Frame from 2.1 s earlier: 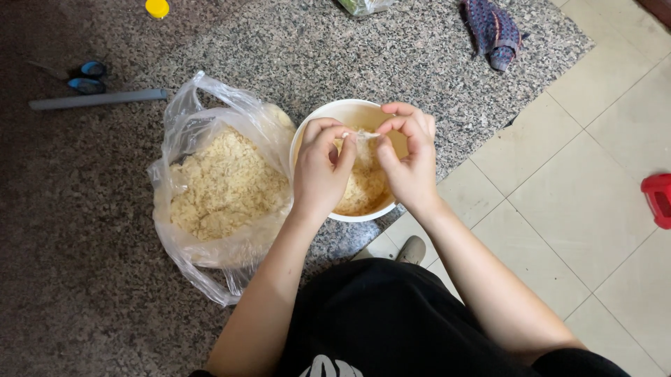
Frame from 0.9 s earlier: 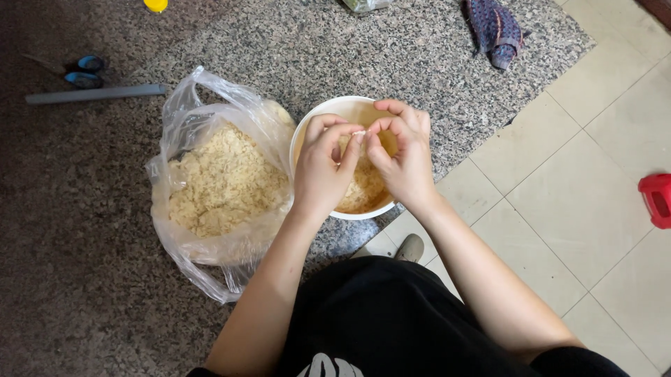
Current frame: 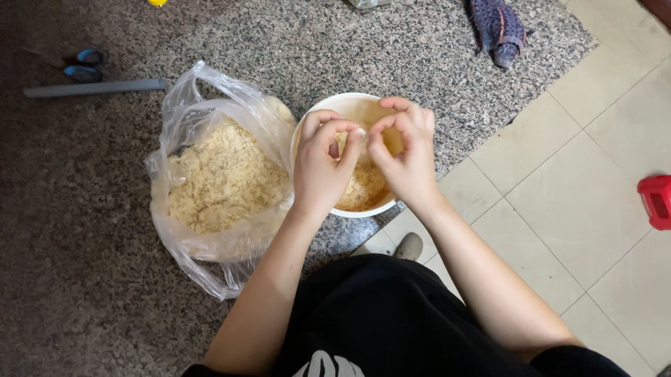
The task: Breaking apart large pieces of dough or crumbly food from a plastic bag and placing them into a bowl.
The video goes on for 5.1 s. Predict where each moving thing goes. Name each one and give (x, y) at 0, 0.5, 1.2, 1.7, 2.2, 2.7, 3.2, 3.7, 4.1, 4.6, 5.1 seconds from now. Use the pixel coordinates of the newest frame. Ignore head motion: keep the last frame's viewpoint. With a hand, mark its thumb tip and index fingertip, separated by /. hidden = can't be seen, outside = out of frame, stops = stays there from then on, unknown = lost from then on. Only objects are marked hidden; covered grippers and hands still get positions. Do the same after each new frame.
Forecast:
small pale dough piece: hidden hidden hidden hidden (317, 136) (347, 122) (356, 129) (362, 132) (355, 130) (363, 129) (356, 132)
left hand: (359, 134)/(356, 127) (331, 138)/(327, 133) (231, 182)/(225, 180) (222, 177)/(221, 181) (311, 135)/(311, 131) (341, 128)/(338, 126) (354, 139)/(350, 136) (352, 141)/(344, 135) (340, 133)/(335, 131) (228, 165)/(221, 154) (346, 142)/(343, 133)
right hand: (373, 137)/(377, 133) (377, 139)/(376, 131) (376, 140)/(372, 136) (375, 137)/(371, 135) (365, 140)/(365, 135) (372, 133)/(374, 134) (361, 139)/(364, 135) (377, 131)/(379, 132) (371, 132)/(374, 135) (368, 133)/(370, 136) (363, 138)/(365, 138)

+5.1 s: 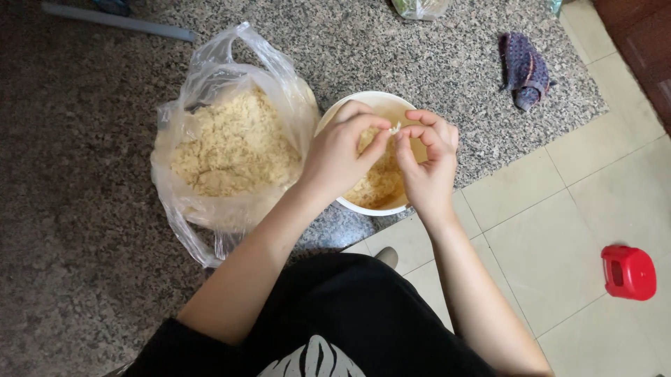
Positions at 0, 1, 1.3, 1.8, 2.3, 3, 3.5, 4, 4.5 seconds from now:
small pale dough piece: (395, 129) (387, 128) (387, 129) (391, 130) (389, 125) (390, 131) (381, 118) hidden hidden
left hand: (386, 135)/(385, 126) (387, 140)/(380, 133) (386, 141)/(380, 134) (384, 138)/(377, 132) (380, 133)/(374, 126) (384, 137)/(379, 129) (375, 123)/(370, 117) (373, 129)/(376, 119) (288, 141)/(280, 130)
right hand: (398, 137)/(400, 137) (393, 140)/(397, 137) (393, 143)/(396, 139) (403, 138)/(406, 137) (406, 134)/(408, 131) (397, 139)/(404, 139) (424, 131)/(426, 131) (412, 130)/(407, 133) (406, 139)/(403, 135)

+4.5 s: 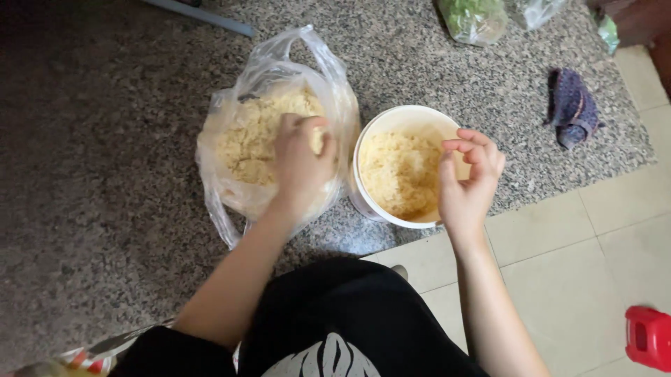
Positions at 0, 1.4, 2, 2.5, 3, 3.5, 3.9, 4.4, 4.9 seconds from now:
pale dough clump: hidden (424, 130) (436, 138) (432, 136) (442, 142) (444, 141) (442, 141) (446, 139) (438, 141)
left hand: (329, 137)/(324, 125) (414, 137)/(413, 134) (432, 150)/(429, 141) (418, 138)/(414, 133) (294, 116)/(283, 100) (438, 147)/(436, 138) (430, 143)/(424, 136) (425, 139)/(419, 134) (430, 144)/(423, 139)
right hand: (448, 154)/(446, 149) (447, 149)/(445, 143) (438, 152)/(444, 147) (451, 149)/(451, 148) (450, 147)/(450, 147) (447, 147)/(448, 145) (452, 148)/(452, 148) (471, 146)/(469, 147) (446, 145)/(447, 145)

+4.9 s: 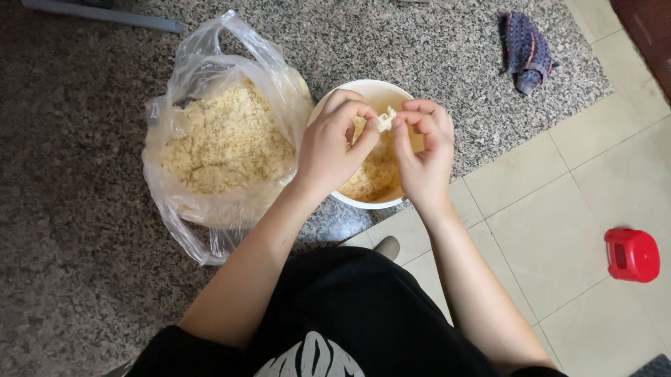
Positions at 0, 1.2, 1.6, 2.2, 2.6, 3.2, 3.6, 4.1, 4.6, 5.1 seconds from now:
pale dough clump: (386, 119) (396, 115) (427, 109) (390, 114) (384, 120) (384, 119) (390, 119) (384, 116) (389, 122) hidden
left hand: (377, 124)/(370, 120) (372, 121)/(363, 118) (367, 117)/(359, 115) (384, 127)/(381, 108) (377, 123)/(371, 117) (377, 125)/(372, 118) (375, 126)/(368, 120) (382, 128)/(376, 120) (378, 132)/(369, 125) (373, 125)/(366, 116)
right hand: (396, 122)/(397, 121) (419, 114)/(415, 116) (434, 115)/(429, 116) (394, 124)/(395, 122) (399, 126)/(400, 129) (389, 131)/(392, 126) (411, 120)/(409, 122) (389, 128)/(393, 125) (404, 126)/(406, 127) (406, 122)/(414, 125)

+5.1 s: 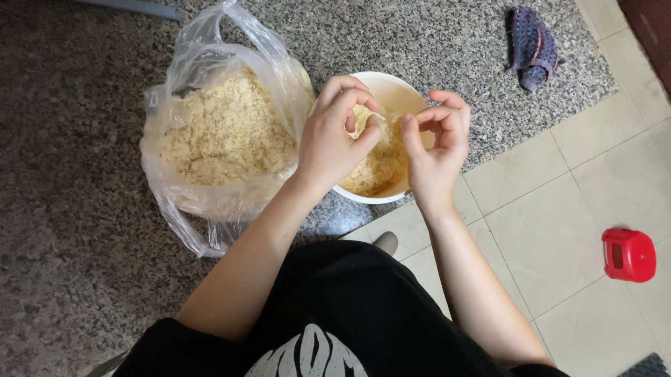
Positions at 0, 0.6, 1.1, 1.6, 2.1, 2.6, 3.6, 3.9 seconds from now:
left hand: (376, 120)/(369, 110) (373, 115)/(372, 105) (248, 145)/(245, 140) (261, 168)/(255, 162) (258, 139)/(253, 136) (390, 115)/(384, 110) (383, 109)/(379, 104) (389, 116)/(385, 112)
right hand: (410, 117)/(417, 120) (406, 116)/(404, 116) (409, 118)/(406, 117) (407, 118)/(403, 116) (408, 116)/(404, 114) (401, 118)/(401, 109) (411, 112)/(409, 110) (397, 116)/(399, 109)

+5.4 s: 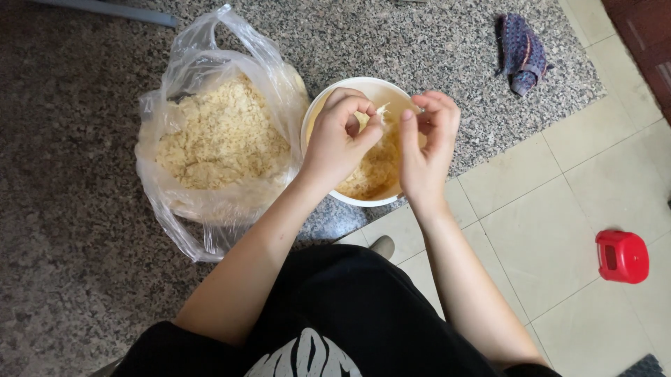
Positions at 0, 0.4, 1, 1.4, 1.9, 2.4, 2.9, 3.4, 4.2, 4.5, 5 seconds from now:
left hand: (380, 123)/(374, 117) (388, 129)/(383, 117) (381, 124)/(373, 119) (375, 123)/(370, 116) (358, 122)/(356, 107) (246, 160)/(243, 152) (265, 155)/(263, 139) (254, 124)/(251, 123) (384, 116)/(384, 113) stops
right hand: (408, 112)/(415, 101) (393, 120)/(395, 118) (400, 120)/(402, 119) (417, 116)/(412, 127) (409, 118)/(404, 127) (409, 121)/(406, 135) (410, 123)/(405, 135) (407, 123)/(404, 136) (405, 124)/(406, 126) (395, 124)/(398, 120) (395, 123)/(400, 118)

